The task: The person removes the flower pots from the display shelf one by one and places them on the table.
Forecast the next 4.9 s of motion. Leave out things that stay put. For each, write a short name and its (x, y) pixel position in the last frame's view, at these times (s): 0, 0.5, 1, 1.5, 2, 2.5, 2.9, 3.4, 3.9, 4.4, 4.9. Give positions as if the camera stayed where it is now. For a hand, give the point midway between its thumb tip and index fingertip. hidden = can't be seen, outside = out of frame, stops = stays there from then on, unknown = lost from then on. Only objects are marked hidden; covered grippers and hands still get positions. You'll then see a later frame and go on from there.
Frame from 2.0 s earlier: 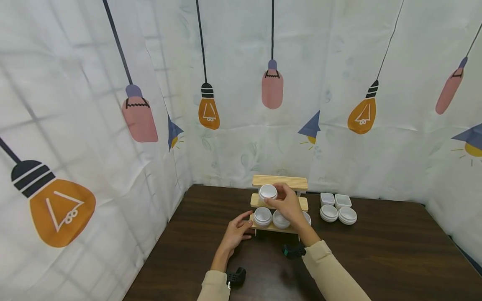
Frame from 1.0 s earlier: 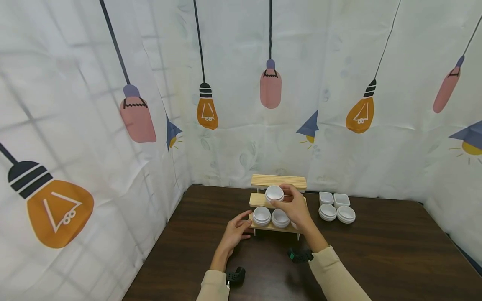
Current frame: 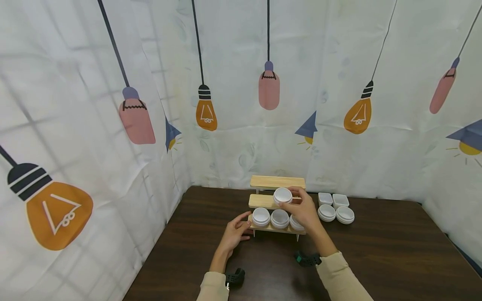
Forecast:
round white flower pot: (282, 196) (288, 198) (294, 199) (301, 200) (306, 202) (311, 205) (315, 207) (320, 211) (325, 214) (330, 216) (331, 219)
right hand: (277, 197) (282, 199) (289, 200) (295, 201) (301, 203) (307, 206) (310, 208) (315, 212) (321, 215) (326, 217) (327, 220)

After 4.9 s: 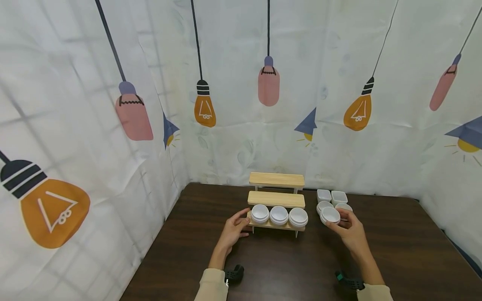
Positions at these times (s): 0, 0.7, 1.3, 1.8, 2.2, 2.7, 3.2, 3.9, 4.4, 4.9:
right hand: (326, 217) (325, 222) (325, 225) (326, 227) (325, 227) (325, 226) (325, 226) (325, 227) (327, 224) (330, 216)

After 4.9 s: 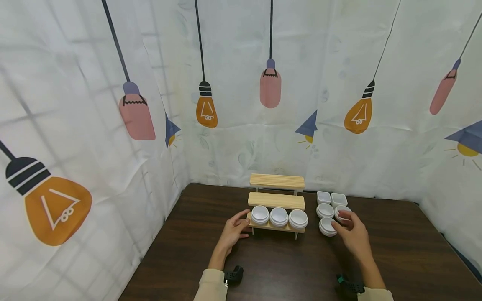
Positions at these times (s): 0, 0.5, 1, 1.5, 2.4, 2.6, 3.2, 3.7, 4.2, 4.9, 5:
right hand: (330, 218) (318, 214) (302, 218) (296, 219) (292, 219) (292, 219) (292, 219) (293, 219) stops

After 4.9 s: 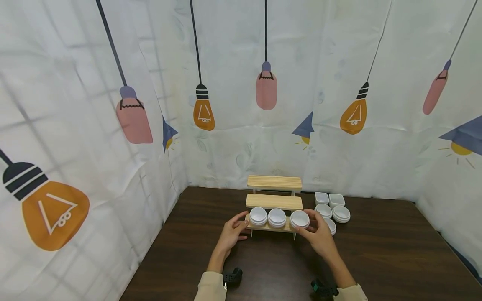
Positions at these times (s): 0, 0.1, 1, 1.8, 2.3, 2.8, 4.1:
round white flower pot: (300, 220) (300, 220) (307, 221) (319, 224) (324, 224) (330, 224) (342, 223)
right hand: (294, 221) (294, 221) (301, 222) (314, 226) (319, 226) (324, 226) (338, 224)

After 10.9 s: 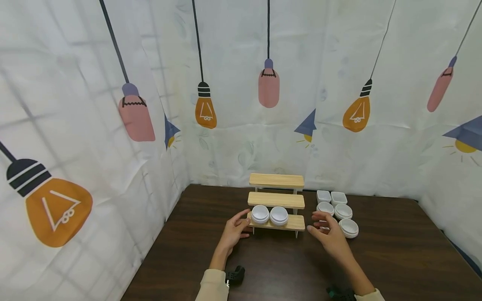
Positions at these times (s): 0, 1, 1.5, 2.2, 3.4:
right hand: (305, 221) (277, 218) (273, 217) stops

